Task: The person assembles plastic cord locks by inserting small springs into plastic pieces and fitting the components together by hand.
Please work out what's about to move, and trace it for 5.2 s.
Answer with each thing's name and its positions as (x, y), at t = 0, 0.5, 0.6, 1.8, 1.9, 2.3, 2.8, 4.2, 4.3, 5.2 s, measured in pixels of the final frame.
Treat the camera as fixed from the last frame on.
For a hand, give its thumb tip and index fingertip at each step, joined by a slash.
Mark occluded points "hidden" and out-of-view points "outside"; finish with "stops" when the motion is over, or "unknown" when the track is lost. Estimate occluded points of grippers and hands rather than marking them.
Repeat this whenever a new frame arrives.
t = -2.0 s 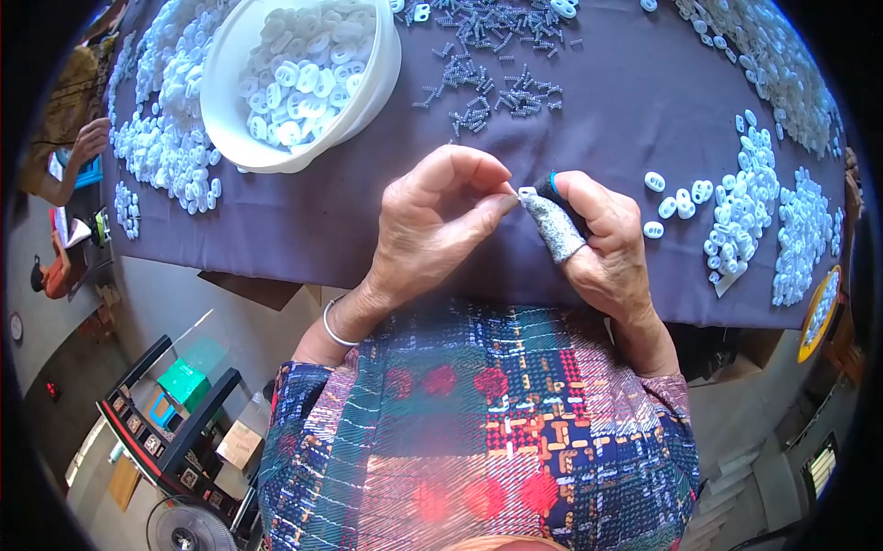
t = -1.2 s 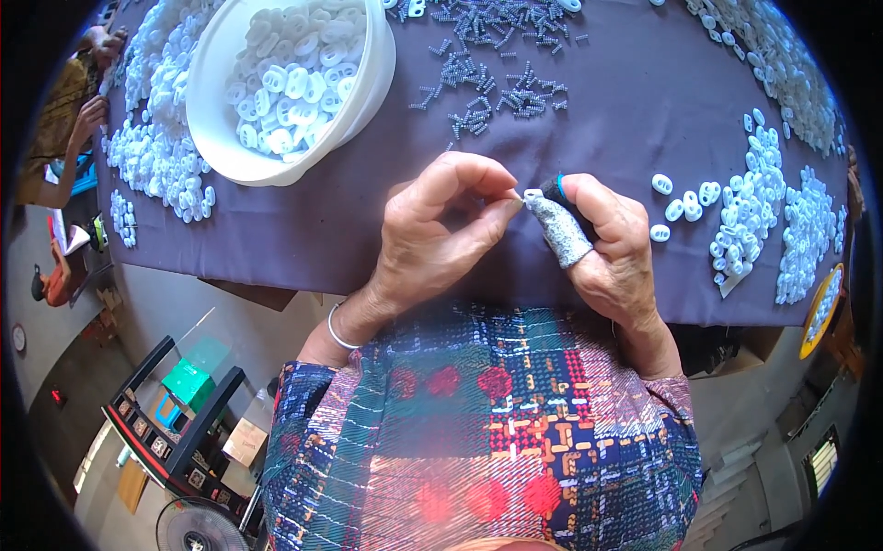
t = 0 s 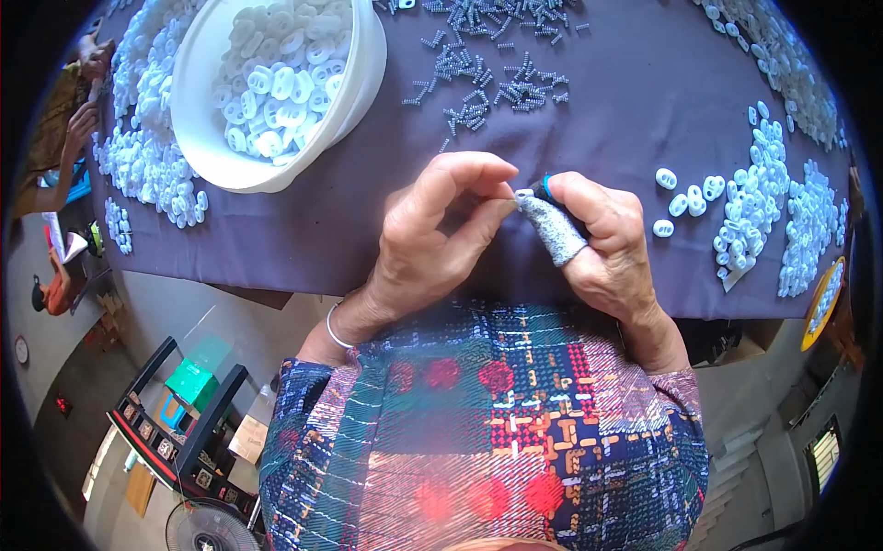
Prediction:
white plastic cord lock plunger: (524, 194) (532, 185) (532, 184) (528, 190) (526, 192) (533, 185) (533, 183) (558, 161) (573, 154) (678, 145)
small metal spring: (510, 190) (520, 199) (520, 199) hidden hidden hidden hidden (545, 191) (557, 174) (593, 134)
left hand: (503, 207)/(501, 170) (509, 212)/(504, 151) (509, 211)/(502, 150) (512, 207)/(508, 197) (513, 206)/(506, 194) (512, 197)/(510, 191) (507, 193)/(512, 184) (500, 189)/(503, 171) (488, 189)/(490, 172) (481, 146)/(486, 122)
right hand: (557, 233)/(545, 201) (542, 200)/(537, 199) (540, 200)/(536, 198) (551, 221)/(547, 203) (557, 224)/(548, 204) (543, 216)/(543, 197) (540, 215)/(538, 195) (557, 185)/(549, 178) (573, 173)/(564, 167) (686, 183)/(669, 141)

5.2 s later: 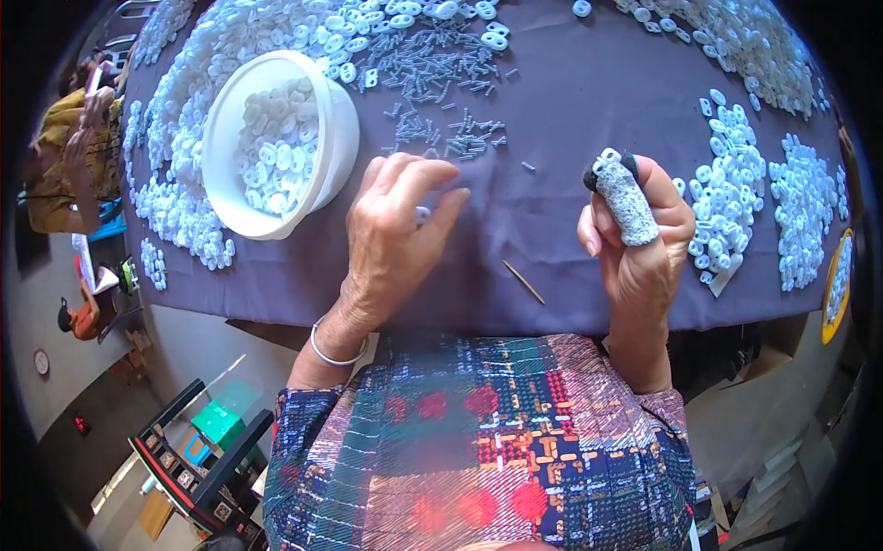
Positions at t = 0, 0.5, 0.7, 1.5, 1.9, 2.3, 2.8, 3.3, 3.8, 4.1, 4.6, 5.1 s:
white plastic cord lock plunger: (610, 156) (599, 164) (593, 165) (572, 169) (504, 219) (499, 225) (498, 224) (499, 222) (499, 210) stops
small metal spring: hidden hidden hidden (435, 192) (477, 228) (489, 230) (488, 228) (486, 222) (484, 216) (488, 215) hidden hidden
tangled clump of metal springs: (414, 132) (414, 132) (471, 179) (518, 203) (518, 203) (518, 203) (518, 203) (518, 203) hidden hidden hidden hidden
left hand: (449, 193)/(447, 172) (423, 195)/(405, 184) (455, 193)/(452, 182) (425, 201)/(417, 195) (468, 240)/(465, 225) (482, 241)/(477, 225) (481, 240)/(476, 226) (482, 232)/(481, 222) (473, 219)/(481, 209) (479, 223)/(481, 211) stops
right hand: (620, 189)/(603, 155) (613, 203)/(595, 157) (601, 196)/(587, 162) (579, 198)/(568, 169) (514, 241)/(514, 222) (513, 250)/(519, 229) (509, 251)/(515, 227) (513, 247)/(513, 223) (507, 226)/(502, 222) (509, 223)/(504, 219) (510, 238)/(514, 214) (512, 233)/(511, 211)

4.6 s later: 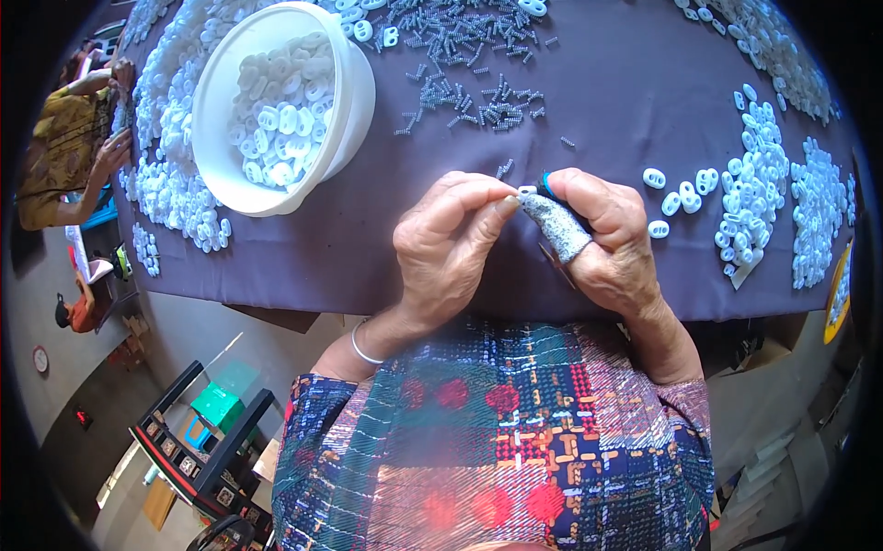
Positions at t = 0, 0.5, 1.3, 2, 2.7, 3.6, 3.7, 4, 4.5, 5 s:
left hand: (507, 204)/(506, 193) (505, 202)/(505, 189) (508, 200)/(501, 185) (520, 203)/(511, 202) (512, 200)/(505, 191) (519, 202)/(506, 197) (519, 201)/(505, 195) (497, 191)/(490, 180) (517, 199)/(502, 193) (513, 199)/(501, 193)
right hand: (540, 218)/(545, 192) (542, 212)/(542, 189) (542, 203)/(536, 202) (546, 206)/(542, 194) (542, 203)/(534, 202) (550, 214)/(541, 203) (546, 208)/(538, 203) (541, 202)/(536, 207) (541, 203)/(534, 202) (537, 203)/(528, 204)

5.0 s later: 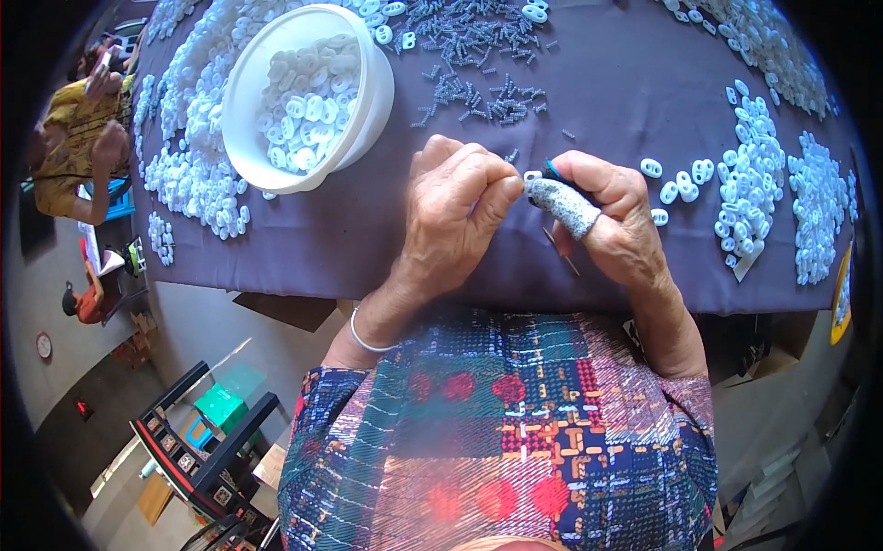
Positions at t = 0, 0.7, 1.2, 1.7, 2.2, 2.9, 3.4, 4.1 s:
white plastic cord lock plunger: (533, 176) (547, 175) (538, 187) (536, 190) (533, 194) (524, 201) stops
white oval cord lock housing: hidden (424, 203) (462, 195) (499, 198) (501, 204) (507, 206) (506, 204) (509, 212)
small metal spring: (523, 185) (530, 184) (521, 196) (520, 198) (518, 202) (517, 208) hidden hidden
left hand: (521, 187)/(510, 183) (419, 213)/(410, 197) (459, 198)/(457, 181) (489, 190)/(495, 187) (492, 198)/(495, 193) (501, 205)/(501, 193) (500, 201)/(501, 193) (499, 207)/(498, 201)
right hand: (544, 193)/(535, 194) (551, 196)/(545, 186) (546, 205)/(543, 197) (545, 204)/(545, 200) (543, 206)/(544, 207) (539, 216)/(545, 212) (539, 216)/(545, 209) (538, 223)/(542, 209)

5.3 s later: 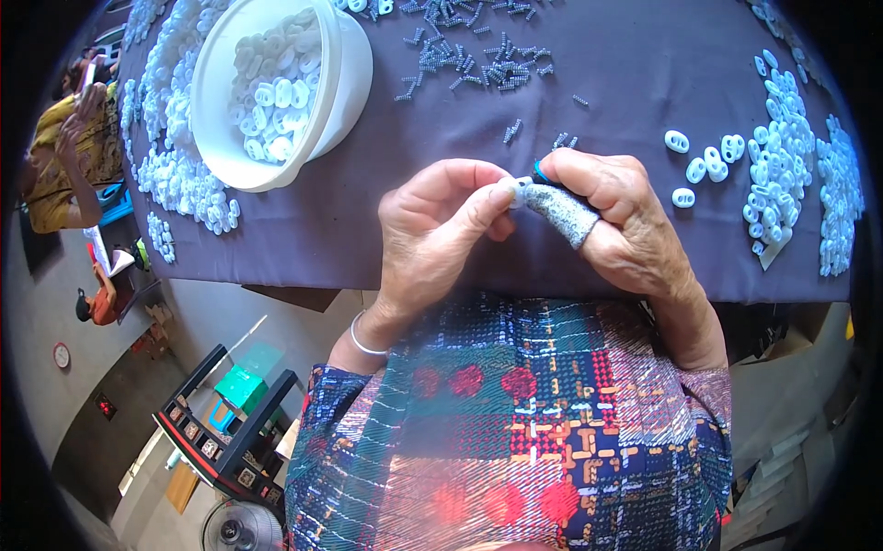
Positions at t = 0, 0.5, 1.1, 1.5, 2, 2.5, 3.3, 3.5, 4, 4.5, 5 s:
left hand: (507, 190)/(505, 177) (507, 192)/(505, 180) (508, 196)/(504, 180) (511, 188)/(506, 175) (491, 173)/(495, 167) (503, 187)/(502, 173) (506, 192)/(502, 176) (507, 187)/(502, 173) (487, 168)/(493, 162) (506, 178)/(507, 173) (508, 182)/(508, 179)
right hand: (548, 206)/(551, 191) (553, 207)/(547, 193) (546, 208)/(540, 196) (557, 208)/(551, 196) (546, 191)/(545, 155) (549, 201)/(544, 173) (541, 208)/(538, 182) (543, 202)/(538, 175) (521, 210)/(534, 159) (527, 202)/(551, 179) (531, 197)/(545, 191)

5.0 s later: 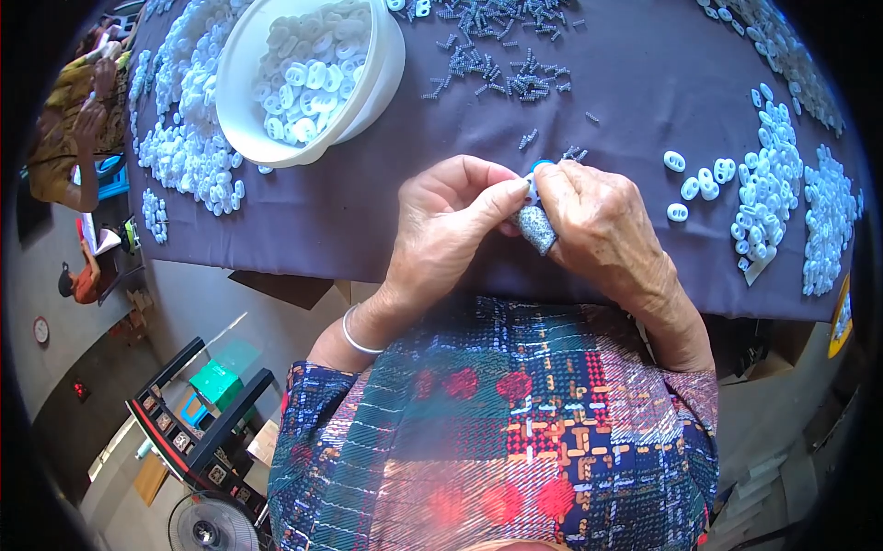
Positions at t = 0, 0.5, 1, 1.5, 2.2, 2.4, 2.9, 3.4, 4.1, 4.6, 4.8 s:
white plastic cord lock plunger: (534, 187) hidden hidden hidden hidden hidden hidden (533, 176) (540, 171) (535, 188) (531, 214)
white oval cord lock housing: (528, 190) (526, 186) (526, 183) (526, 183) (526, 180) (524, 185) (525, 180) (523, 187) (503, 173) (488, 163) (488, 163)
left hand: (521, 186)/(520, 184) (517, 187)/(515, 182) (517, 186)/(515, 181) (515, 187)/(513, 177) (517, 183)/(513, 176) (515, 185)/(513, 175) (515, 179)/(511, 172) (515, 183)/(519, 176) (511, 185)/(507, 171) (523, 207)/(514, 200) (518, 226)/(508, 219)
right hand: (538, 204)/(553, 198) (540, 205)/(547, 202) (538, 208)/(545, 201) (539, 213)/(536, 190) (539, 209)/(537, 188) (538, 209)/(536, 189) (538, 205)/(533, 172) (541, 183)/(539, 173) (549, 174)/(548, 183) (548, 205)/(540, 199) (542, 237)/(539, 226)

